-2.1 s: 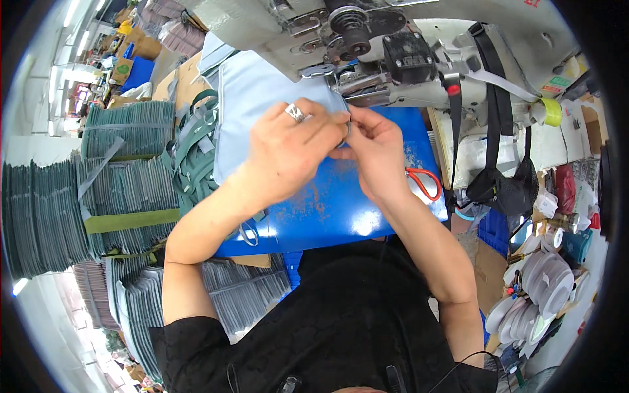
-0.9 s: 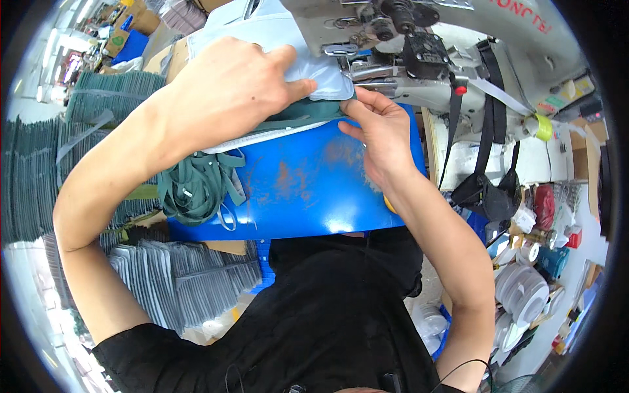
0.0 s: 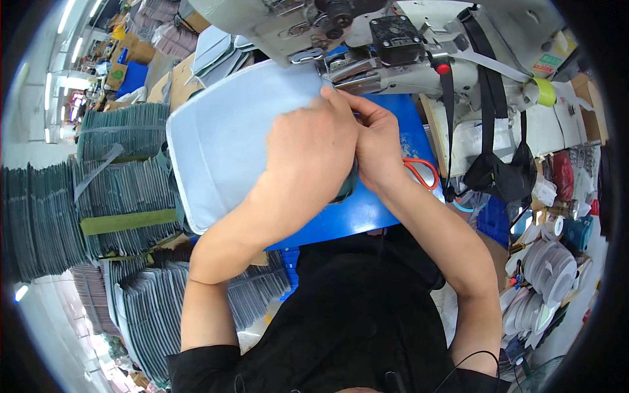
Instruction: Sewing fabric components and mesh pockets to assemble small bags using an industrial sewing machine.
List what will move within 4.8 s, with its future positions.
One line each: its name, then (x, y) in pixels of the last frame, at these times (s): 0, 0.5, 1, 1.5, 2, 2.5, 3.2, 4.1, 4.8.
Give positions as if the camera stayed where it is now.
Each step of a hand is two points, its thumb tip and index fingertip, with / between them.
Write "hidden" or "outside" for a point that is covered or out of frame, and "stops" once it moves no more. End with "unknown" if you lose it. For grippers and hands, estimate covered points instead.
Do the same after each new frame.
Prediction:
light blue fabric pouch with bound edges: (246, 142) (291, 139) (253, 121) (262, 93) (256, 101) (231, 113) (234, 143) (324, 150) (300, 147)
left hand: (325, 134)/(326, 101) (341, 161)/(338, 124) (323, 143)/(334, 126) (286, 113)/(308, 83) (274, 115)/(321, 96) (284, 100)/(315, 84) (309, 108)/(310, 87) (322, 110)/(320, 88) (248, 153)/(238, 130)
right hand: (334, 112)/(329, 97) (361, 159)/(355, 140) (338, 128)/(333, 119) (325, 93)/(327, 89) (328, 112)/(332, 90) (326, 99)/(328, 90) (328, 96)/(330, 95) (346, 136)/(346, 114) (356, 103)/(347, 91)

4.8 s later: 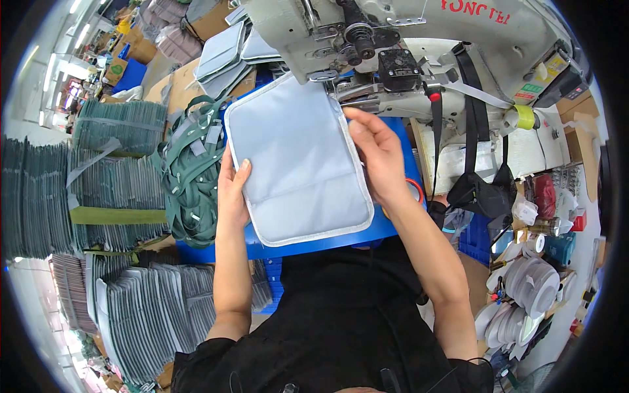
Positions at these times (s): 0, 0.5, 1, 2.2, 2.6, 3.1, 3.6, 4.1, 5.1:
light blue fabric pouch with bound edges: (299, 159) (291, 162) (294, 157) (292, 112) (276, 153) (282, 167) (282, 167) (284, 194) (277, 47)
scissors with red and yellow handles: (414, 190) (414, 190) (414, 190) (414, 190) (414, 190) (350, 199) (306, 174) (368, 187) (375, 201)
left hand: (248, 161)/(239, 138) (245, 160)/(231, 136) (247, 171)/(229, 144) (248, 132)/(235, 107) (248, 180)/(242, 163) (251, 189)/(254, 173) (248, 188)/(252, 172) (248, 207)/(262, 186) (345, 97)/(332, 84)
right hand: (355, 122)/(347, 111) (377, 141)/(377, 133) (358, 169)/(343, 147) unknown

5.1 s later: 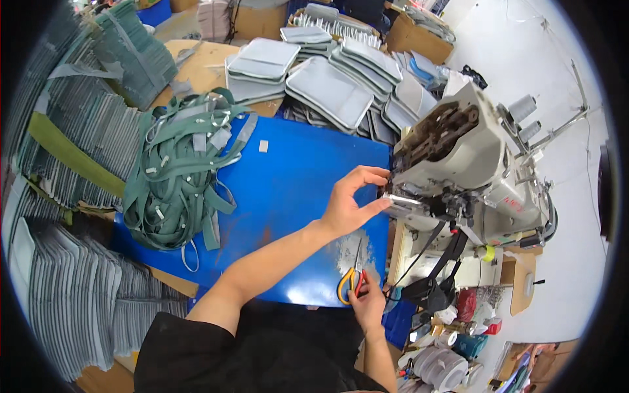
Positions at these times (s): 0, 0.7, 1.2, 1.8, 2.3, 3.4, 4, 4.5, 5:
scissors with red and yellow handles: (354, 277) (390, 257) (368, 241) (353, 271) (350, 265) (356, 245) stops
green zipper strip loop: hidden hidden hidden hidden (223, 140) (308, 241) (305, 249) (291, 193) (319, 252)
gray fabric panel with mesh pocket: hidden hidden hidden hidden hidden hidden hidden (300, 260) (302, 287)
left hand: (386, 193)/(382, 178) (378, 195)/(377, 187) (369, 245)/(373, 236) (286, 298)/(297, 294) (233, 154)/(231, 146) (91, 34)/(101, 7) unknown
right hand: (350, 295)/(367, 274) (390, 274)/(382, 243) (349, 251)/(374, 222) (349, 285)/(362, 265) (349, 287)/(357, 271) (329, 247)/(346, 220) (322, 258)/(328, 239) (335, 267)/(332, 263) (323, 279)/(331, 276)

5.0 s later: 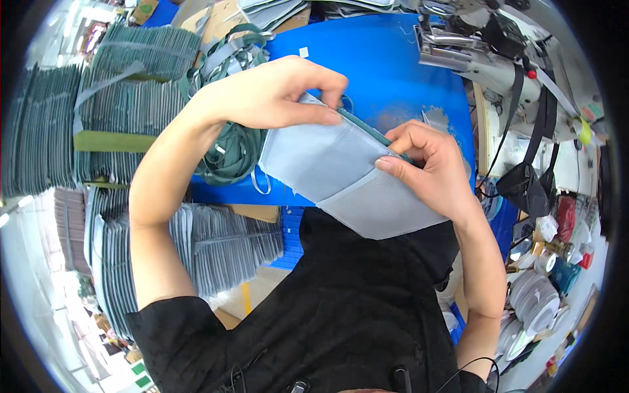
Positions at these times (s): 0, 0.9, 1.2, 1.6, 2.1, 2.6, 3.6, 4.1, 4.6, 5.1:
green zipper strip loop: (366, 128) (356, 111) (357, 113) (350, 116) (359, 105) hidden hidden (422, 148) (408, 91) (417, 90)
gray fabric panel with mesh pocket: (354, 177) (353, 165) (348, 170) (346, 172) (348, 163) (365, 104) (376, 70) (372, 52) (372, 9) (343, 41)
left hand: (331, 127)/(320, 113) (319, 112)/(311, 98) (318, 113)/(308, 98) (315, 114)/(303, 97) (329, 89)/(313, 76) (385, 23)/(389, 10) (366, 151)/(408, 120) (351, 107)/(409, 89) (361, 38)/(407, 37) (396, 73)/(418, 47)
right hand: (382, 164)/(393, 159) (396, 162)/(392, 148) (395, 161)/(388, 141) (390, 166)/(383, 149) (392, 154)/(387, 145) (417, 87)/(404, 85) (425, 64)/(413, 64) (426, 103)/(419, 84) (419, 68)/(412, 59) (418, 68)/(412, 58)

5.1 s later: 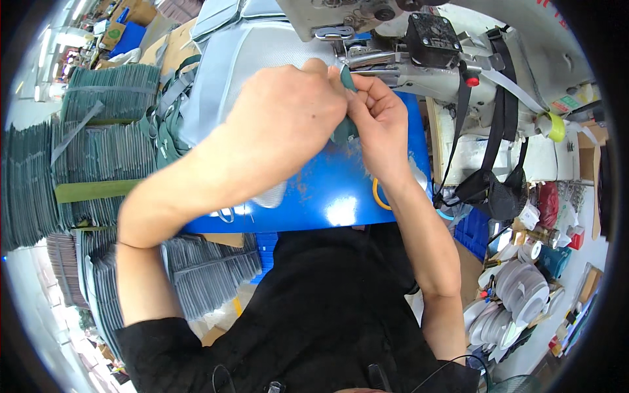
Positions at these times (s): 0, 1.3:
green zipper strip loop: (345, 116) (341, 129)
gray fabric panel with mesh pocket: (258, 84) (293, 67)
left hand: (312, 108)/(336, 73) (267, 102)/(322, 81)

